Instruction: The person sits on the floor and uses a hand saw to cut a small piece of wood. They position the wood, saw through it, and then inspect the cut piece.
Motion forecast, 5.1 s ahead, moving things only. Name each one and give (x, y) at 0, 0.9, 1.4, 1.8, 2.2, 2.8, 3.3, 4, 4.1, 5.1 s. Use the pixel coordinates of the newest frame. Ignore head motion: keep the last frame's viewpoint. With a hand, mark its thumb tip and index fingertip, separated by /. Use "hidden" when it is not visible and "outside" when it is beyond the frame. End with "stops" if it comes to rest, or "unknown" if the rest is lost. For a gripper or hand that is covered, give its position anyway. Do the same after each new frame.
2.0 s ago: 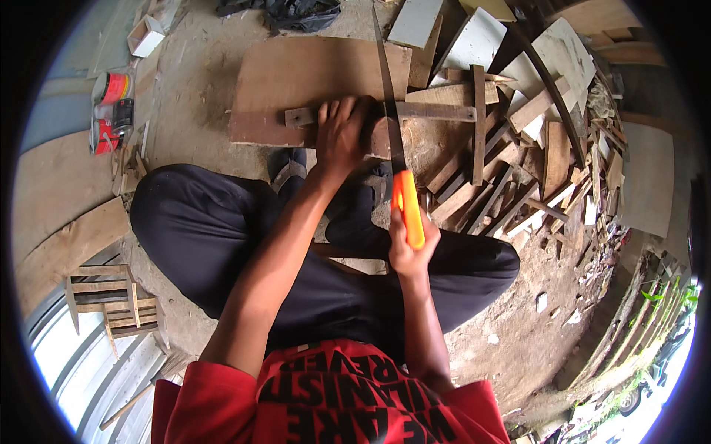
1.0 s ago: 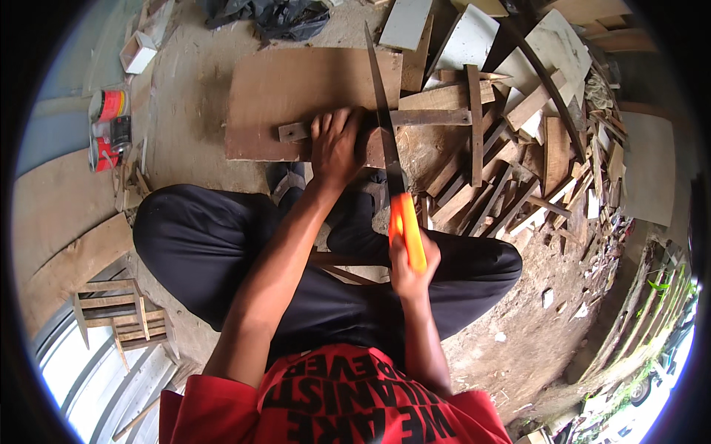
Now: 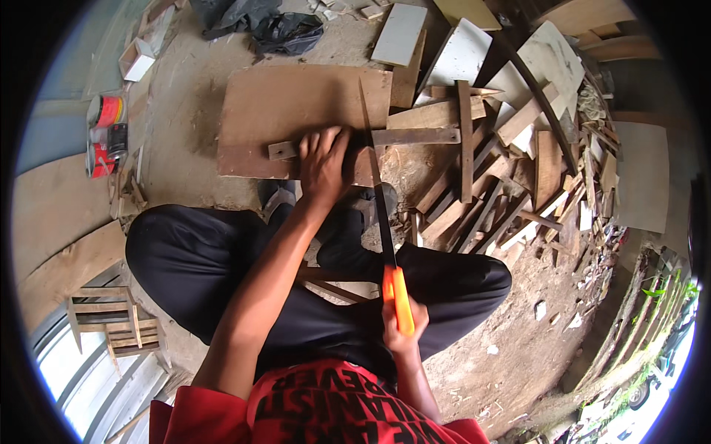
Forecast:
hand saw with orange handle: (384, 222) (386, 180) (432, 169) (435, 198) (469, 199) (409, 198) (413, 164) (403, 170) (402, 166) (400, 203)
dark wooden strip: (363, 139) (370, 146) (374, 144) (374, 141) (374, 129) (387, 126) (387, 120) (395, 122) stops
left hand: (360, 149)/(348, 128) (365, 155)/(360, 134) (372, 154)/(368, 134) (372, 150)/(375, 146) (359, 137)/(356, 115) (376, 112)/(373, 107) (378, 104)/(373, 102) (381, 112)/(378, 95) (384, 111)/(380, 95) (378, 111)/(378, 106)
right hand: (390, 300)/(389, 300) (381, 245)/(381, 249) (390, 271)/(391, 267) (407, 251)/(411, 253) (433, 239)/(425, 246) (396, 246)/(396, 260) (395, 220)/(391, 236) (388, 223)/(389, 243) (387, 224)/(387, 242) (388, 276)/(388, 282)

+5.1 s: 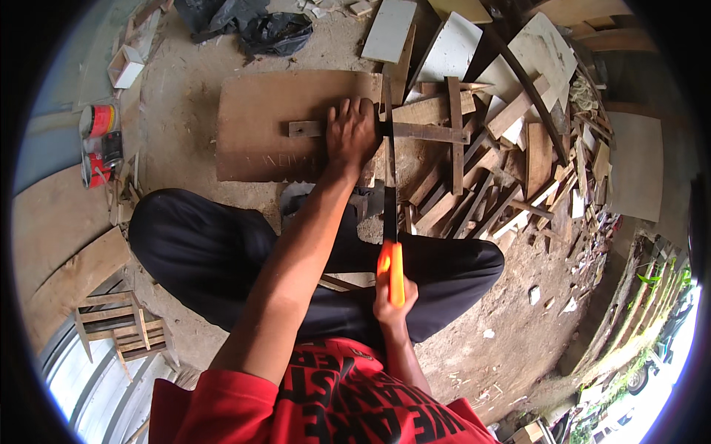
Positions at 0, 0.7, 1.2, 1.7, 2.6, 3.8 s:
hand saw with orange handle: (390, 205) (389, 230) (386, 202) (392, 150) (389, 199) (394, 171)
right hand: (382, 275)/(382, 280) (383, 305)/(380, 304) (379, 270)/(379, 276) (385, 212)/(383, 220) (382, 273)/(379, 276) (388, 235)/(380, 235)

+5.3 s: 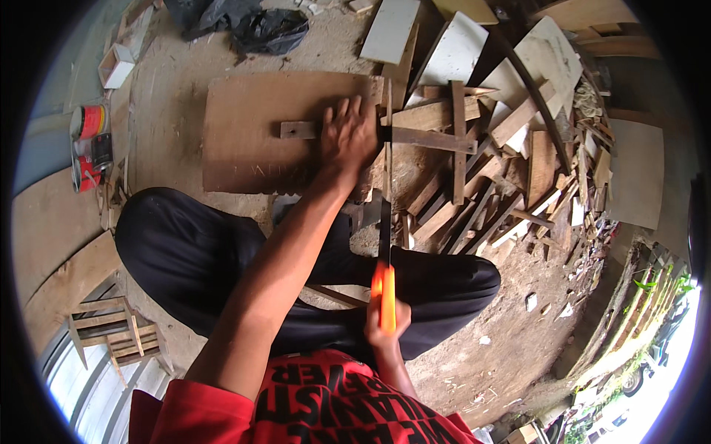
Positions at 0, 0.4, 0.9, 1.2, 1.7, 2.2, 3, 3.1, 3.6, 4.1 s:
hand saw with orange handle: (387, 222) (400, 144) (397, 130) (388, 246) (386, 244) (402, 125) (393, 157) (389, 167) (394, 211) (383, 256)
dark wooden strip: (380, 133) (383, 134) (382, 127) (381, 135) (381, 134) (383, 127) (383, 149) (383, 152) (378, 162) (381, 161)
left hand: (364, 116)/(364, 103) (371, 118)/(368, 109) (372, 117)/(371, 106) (369, 118)/(370, 114) (369, 118)/(367, 108) (376, 118)/(371, 106) (372, 128)/(364, 129) (368, 126)/(363, 127) (366, 129)/(367, 134) (375, 125)/(371, 133)
right hand: (373, 299)/(373, 303) (384, 214)/(379, 217) (377, 197)/(376, 202) (374, 321)/(374, 323) (375, 325)/(373, 330) (385, 176)/(384, 195) (375, 208)/(376, 223) (371, 216)/(373, 231) (383, 271)/(381, 282) (366, 327)/(367, 340)

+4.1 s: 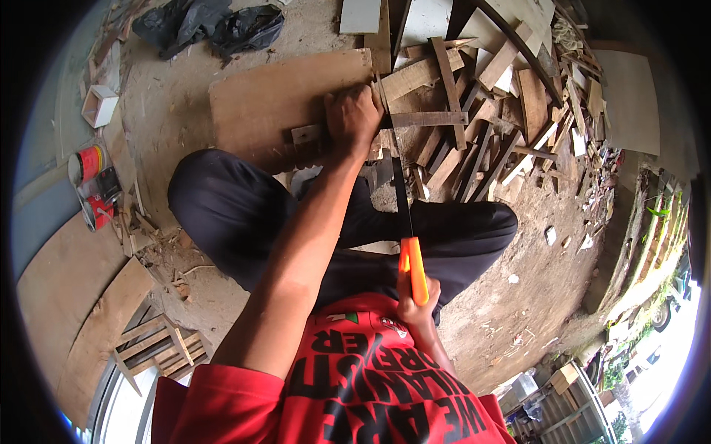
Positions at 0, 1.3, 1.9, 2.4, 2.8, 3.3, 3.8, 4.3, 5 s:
hand saw with orange handle: (403, 205) (400, 118) (397, 115) (405, 185) (408, 210) (403, 166) (401, 140) (406, 133) (463, 127)
dark wooden strip: (382, 122) (383, 119) (383, 120) (378, 124) (380, 121) (379, 119) (381, 115) (327, 121) (331, 122)
left hand: (370, 91)/(367, 99) (368, 100)/(363, 96) (373, 96)/(367, 96) (368, 96)/(365, 100) (370, 89)/(363, 97) (364, 84)/(360, 89) (368, 86)/(360, 94) (368, 86)/(361, 98) (300, 95)/(306, 95)
right hand: (401, 273)/(405, 285) (398, 161)/(402, 176) (398, 163)/(401, 180) (409, 241)/(409, 248) (411, 281)/(413, 291) (403, 221)/(405, 232) (398, 188)/(399, 195) (404, 171)/(403, 180) (420, 164)/(431, 146)

